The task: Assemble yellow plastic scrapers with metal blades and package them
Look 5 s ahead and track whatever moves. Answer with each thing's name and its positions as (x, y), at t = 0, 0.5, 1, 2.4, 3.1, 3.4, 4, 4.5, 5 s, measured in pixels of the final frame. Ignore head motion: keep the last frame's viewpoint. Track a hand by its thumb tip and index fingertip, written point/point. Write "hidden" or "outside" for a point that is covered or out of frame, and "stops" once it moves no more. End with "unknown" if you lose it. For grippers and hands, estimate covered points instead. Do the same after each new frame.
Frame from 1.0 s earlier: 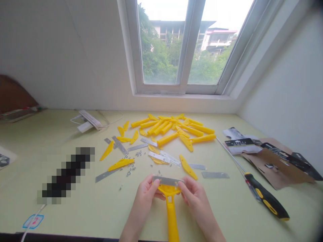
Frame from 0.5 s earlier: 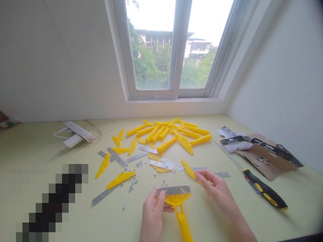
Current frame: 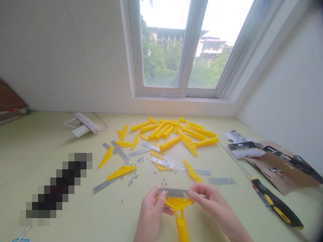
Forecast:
yellow plastic scraper handle: (180, 218) (180, 219) (181, 222) (180, 225) (180, 225) (180, 227) (179, 227) stops
yellow plastic blade cover plate: (192, 172) (193, 174) (193, 170) (174, 196) (175, 197) (175, 199) stops
left hand: (169, 190)/(172, 193) (169, 189)/(173, 193) (170, 190)/(173, 194) (166, 191)/(171, 196) (164, 189)/(174, 192) (165, 189)/(175, 194) (172, 195)/(170, 200) (171, 194)/(176, 195) (169, 192)/(176, 192)
right hand: (189, 191)/(189, 199) (197, 174)/(198, 173) (196, 171)/(198, 172) (181, 194)/(176, 196) (181, 197)/(176, 196) (180, 198)/(176, 198) (180, 200)/(177, 202) (172, 191)/(169, 198) (175, 196)/(171, 198)

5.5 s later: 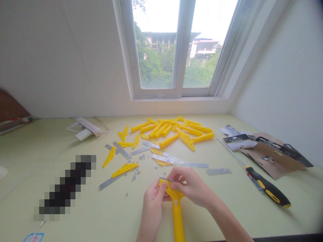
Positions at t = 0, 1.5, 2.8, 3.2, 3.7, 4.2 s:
yellow plastic scraper handle: (177, 209) (174, 211) (170, 206) (145, 209) (153, 202) (156, 202)
metal scraper blade: (171, 180) (172, 182) (167, 178) (136, 179) (147, 176) (152, 175)
yellow plastic blade cover plate: (173, 188) (172, 189) (166, 184) (138, 186) (148, 181) (152, 182)
left hand: (168, 180)/(174, 180) (168, 181)/(173, 179) (170, 184)/(173, 188) (144, 186)/(147, 195) (151, 184)/(153, 190) (154, 184)/(157, 190)
right hand: (174, 184)/(171, 185) (177, 194)/(181, 194) (173, 185)/(174, 190) (177, 162)/(175, 164) (167, 178)/(163, 182) (170, 173)/(167, 175)

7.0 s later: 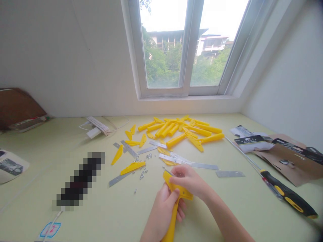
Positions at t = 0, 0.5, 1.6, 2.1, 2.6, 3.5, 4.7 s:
yellow plastic blade cover plate: (177, 186) (177, 186) hidden hidden hidden (168, 182) (172, 180)
right hand: (172, 181)/(176, 183) (171, 180)/(174, 183) (147, 173)/(144, 176) (147, 176)/(145, 178) (151, 174)/(149, 177) (179, 185)/(179, 189) (178, 185)/(175, 183)

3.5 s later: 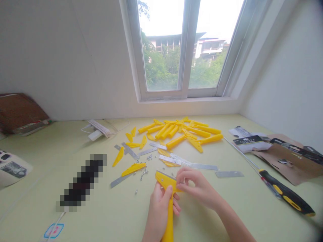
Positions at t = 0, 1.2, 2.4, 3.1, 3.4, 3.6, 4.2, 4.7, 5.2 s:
yellow plastic scraper handle: (170, 206) (174, 205) (172, 200) (173, 200) (173, 199) (174, 200) (172, 198) (164, 196) (162, 198)
metal scraper blade: (168, 176) (172, 175) (173, 175) (173, 175) (173, 175) (174, 175) (173, 176) (167, 163) (163, 166)
left hand: (171, 184)/(173, 185) (171, 184)/(154, 172) (168, 205)/(176, 182) (168, 202)/(176, 185) (169, 204)/(177, 186) (169, 204)/(177, 186) (171, 199)/(177, 184) (168, 184)/(158, 173) (163, 185)/(154, 177)
right hand: (178, 185)/(179, 189) (178, 185)/(175, 183) (178, 184)/(177, 184) (178, 179)/(177, 181) (179, 183)/(178, 185) (179, 184)/(179, 186) (178, 177)/(178, 182) (196, 160)/(187, 162) (178, 177)/(174, 179)

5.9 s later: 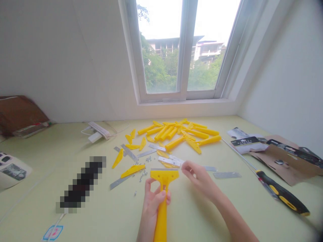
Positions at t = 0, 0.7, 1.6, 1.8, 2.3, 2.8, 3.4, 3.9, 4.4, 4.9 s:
yellow plastic scraper handle: (163, 200) (164, 202) (164, 202) (163, 202) (163, 201) (161, 200) (162, 201) (162, 205) (161, 213) (162, 214)
small screwdriver with clear and red handle: (264, 185) (264, 185) (264, 185) (264, 185) (264, 185) (264, 185) (264, 185) (266, 189) (266, 194) (243, 189)
small metal screw: (182, 169) (175, 178) (174, 177) (173, 178) (173, 178) (172, 177) (173, 177) (173, 179) stops
right hand: (184, 170)/(183, 175) (177, 179)/(177, 183) (174, 179)/(174, 177) (179, 174)/(177, 174) (176, 177)/(175, 179) (201, 169)/(195, 169) (267, 187)/(270, 188) (265, 191)/(270, 196) (263, 194)/(272, 205) (255, 197)/(249, 186)

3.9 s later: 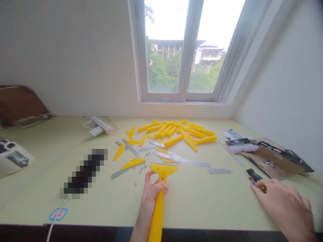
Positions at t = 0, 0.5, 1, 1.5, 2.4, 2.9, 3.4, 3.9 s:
yellow plastic scraper handle: (160, 192) (160, 199) (161, 199) stops
small screwdriver with clear and red handle: (253, 182) (251, 187) (232, 181) (203, 181) (197, 178) (196, 178) stops
right hand: (252, 185)/(256, 189) (250, 188)/(257, 197) (242, 185)/(238, 177) (213, 186)/(205, 177) (205, 184)/(199, 179) (200, 180)/(199, 178) (200, 182)/(200, 182) (197, 178)/(200, 182)

